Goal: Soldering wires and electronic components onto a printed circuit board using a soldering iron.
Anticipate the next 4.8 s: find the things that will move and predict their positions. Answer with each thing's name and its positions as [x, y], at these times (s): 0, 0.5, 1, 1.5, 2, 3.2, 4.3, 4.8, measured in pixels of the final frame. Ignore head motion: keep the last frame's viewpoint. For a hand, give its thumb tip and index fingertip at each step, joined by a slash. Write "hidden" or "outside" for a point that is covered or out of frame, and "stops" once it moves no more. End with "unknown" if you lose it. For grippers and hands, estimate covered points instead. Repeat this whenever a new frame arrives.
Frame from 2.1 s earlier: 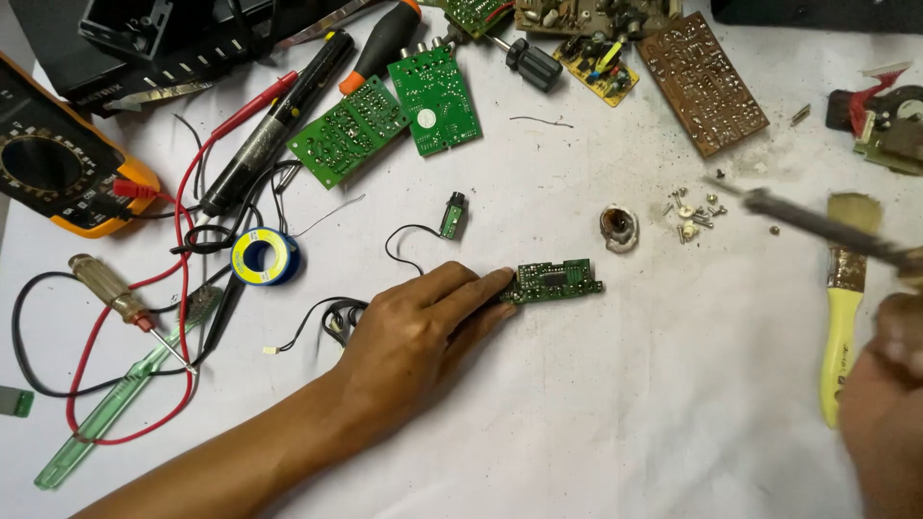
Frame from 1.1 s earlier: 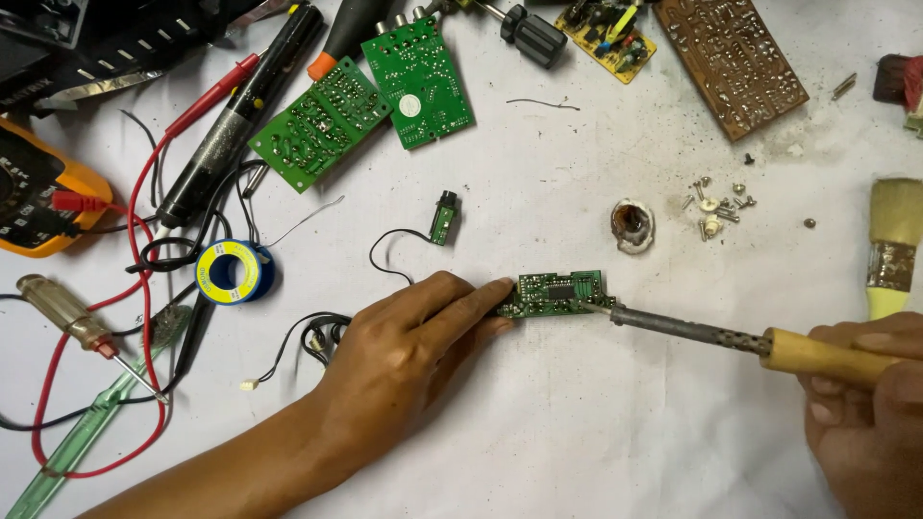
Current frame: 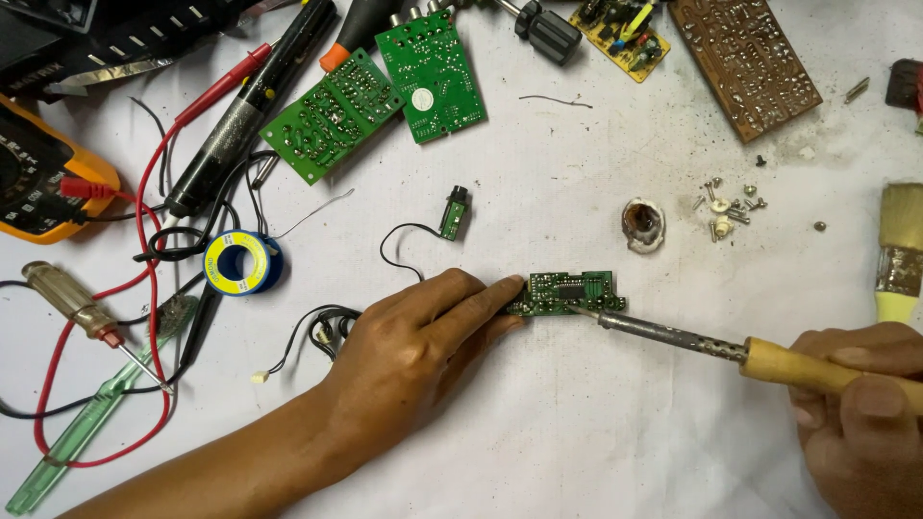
right hand: [845, 363]/[810, 427] [866, 362]/[836, 399] [871, 363]/[818, 438] [878, 370]/[828, 413] [871, 366]/[835, 406] [869, 385]/[817, 430] [876, 372]/[819, 440] [880, 360]/[820, 432]

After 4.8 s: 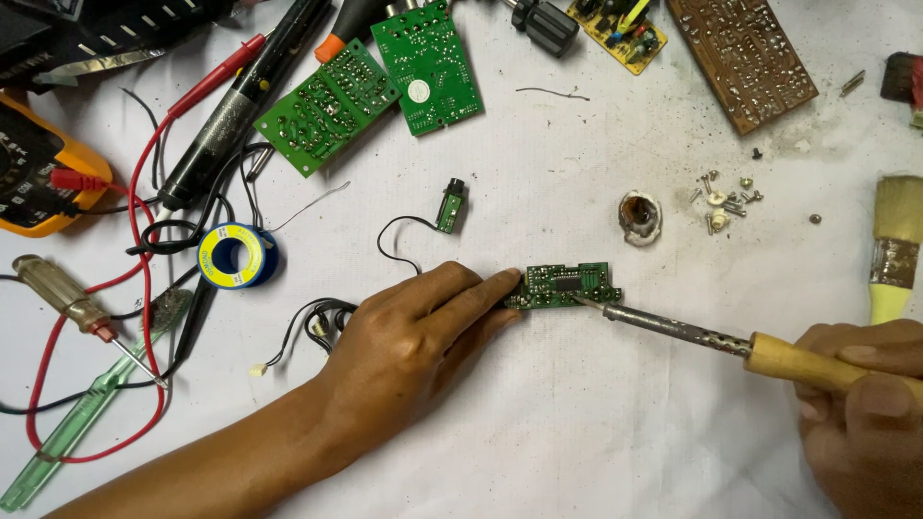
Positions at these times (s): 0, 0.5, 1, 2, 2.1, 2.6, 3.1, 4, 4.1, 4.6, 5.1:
soldering iron with wooden handle: [751, 350] [758, 348] [754, 346] [745, 350] [744, 350] [742, 350] [734, 352] [725, 352] stops
right hand: [875, 351]/[815, 423] [849, 375]/[831, 395] [868, 365]/[808, 412] [871, 368]/[830, 381] [872, 363]/[817, 396] [866, 364]/[819, 415] [867, 383]/[833, 360] [831, 368]/[797, 420] [834, 365]/[792, 430] [842, 364]/[795, 416] [842, 370]/[839, 355]

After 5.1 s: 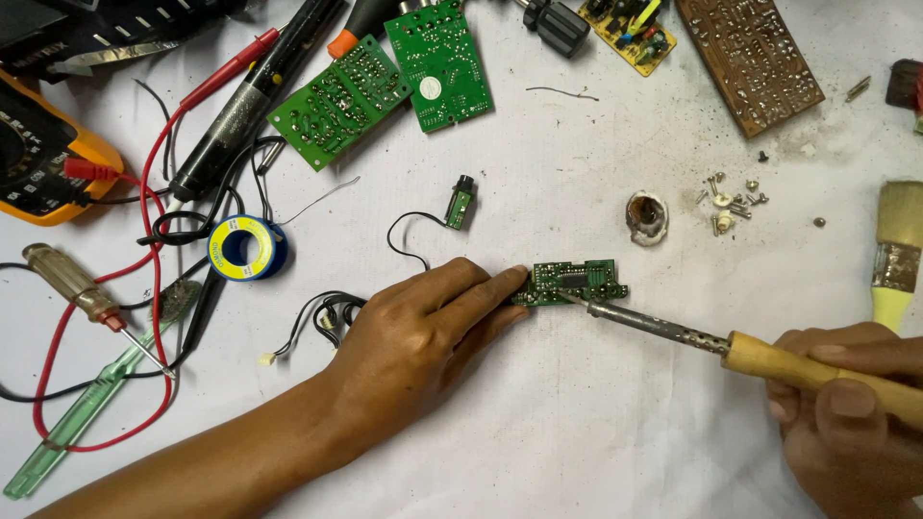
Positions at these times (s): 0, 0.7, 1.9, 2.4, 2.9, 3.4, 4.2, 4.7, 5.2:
soldering iron with wooden handle: [730, 349] [727, 350] [718, 351] [720, 355] [719, 356] [800, 348] [771, 335] stops
right hand: [847, 373]/[842, 358] [833, 371]/[802, 431] [825, 377]/[813, 382] [832, 372]/[777, 416] [828, 372]/[779, 410] [885, 376]/[867, 384] [902, 347]/[872, 356] [907, 349]/[869, 348] [892, 340]/[866, 377]

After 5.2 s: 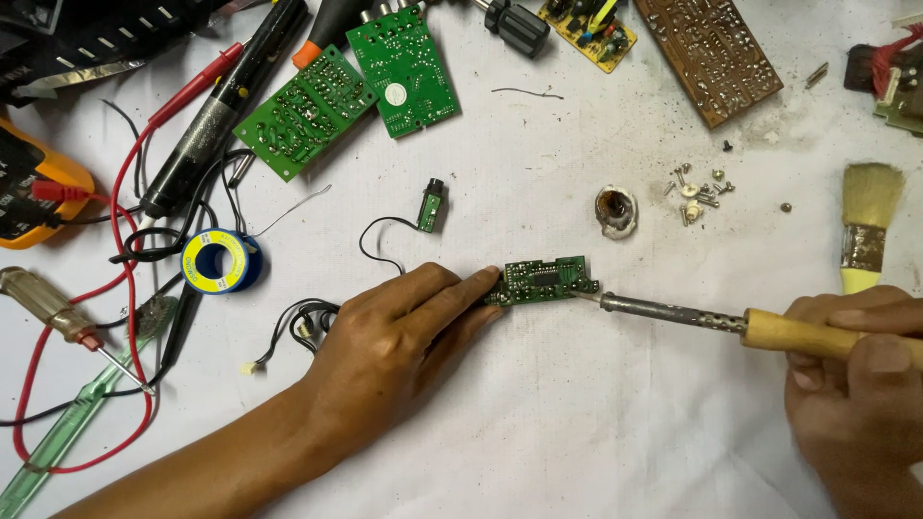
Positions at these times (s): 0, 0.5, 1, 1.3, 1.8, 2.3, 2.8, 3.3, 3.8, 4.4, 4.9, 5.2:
soldering iron with wooden handle: [747, 327] [744, 326] [745, 326] [756, 326] [752, 325] [759, 322] [753, 322] [768, 322] [763, 315] [759, 316] [769, 313] [761, 314]
right hand: [858, 321]/[836, 358] [868, 321]/[841, 330] [845, 338]/[819, 363] [856, 339]/[843, 369] [856, 339]/[839, 372] [851, 346]/[852, 364] [847, 336]/[830, 373] [856, 351]/[842, 360] [856, 337]/[848, 347] [850, 340]/[842, 374] [851, 352]/[831, 342] [845, 341]/[843, 348]

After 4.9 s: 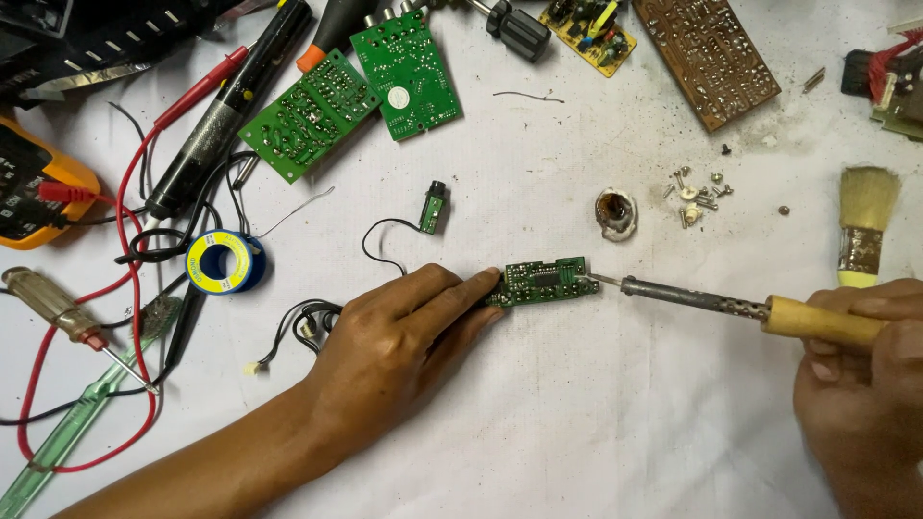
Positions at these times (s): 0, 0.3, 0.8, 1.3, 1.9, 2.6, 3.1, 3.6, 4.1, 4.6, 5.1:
right hand: [850, 352]/[830, 342] [844, 341]/[842, 348] [840, 339]/[838, 353] [864, 324]/[840, 307] [845, 309]/[833, 322] [861, 321]/[833, 323] [839, 334]/[828, 339] [847, 334]/[837, 336] [844, 341]/[843, 349] [837, 344]/[839, 345] [842, 343]/[848, 331]

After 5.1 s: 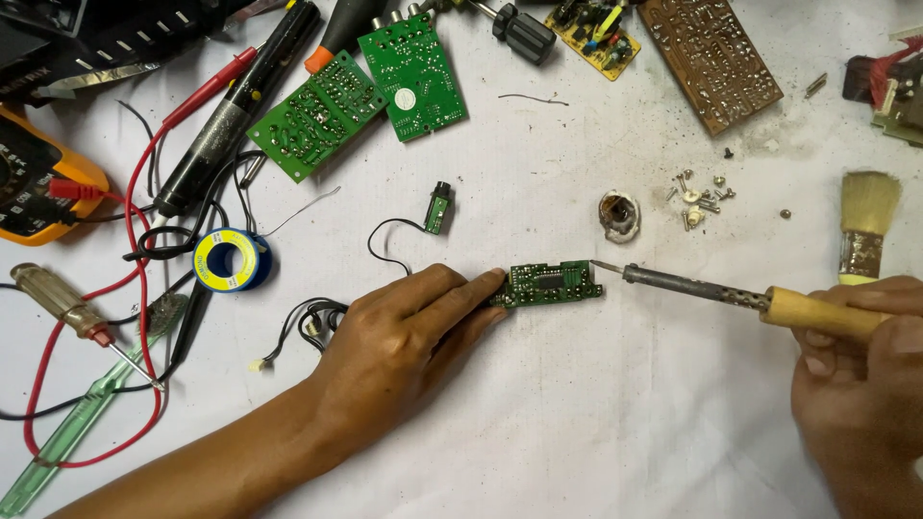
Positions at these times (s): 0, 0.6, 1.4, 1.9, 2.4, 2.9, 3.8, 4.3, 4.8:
soldering iron with wooden handle: [769, 304] [769, 308] [731, 325] [715, 332] stops
narrow green circuit board with black chip and wires: [547, 284] [543, 307] [528, 327] stops
left hand: [498, 312]/[503, 268] [462, 299]/[497, 273] [426, 291]/[499, 275] stops
right hand: [843, 347]/[848, 335] [845, 345]/[846, 338] [830, 312]/[805, 338] [825, 322]/[798, 331] [821, 321]/[799, 327] [839, 319]/[801, 322] [823, 315]/[799, 331] stops

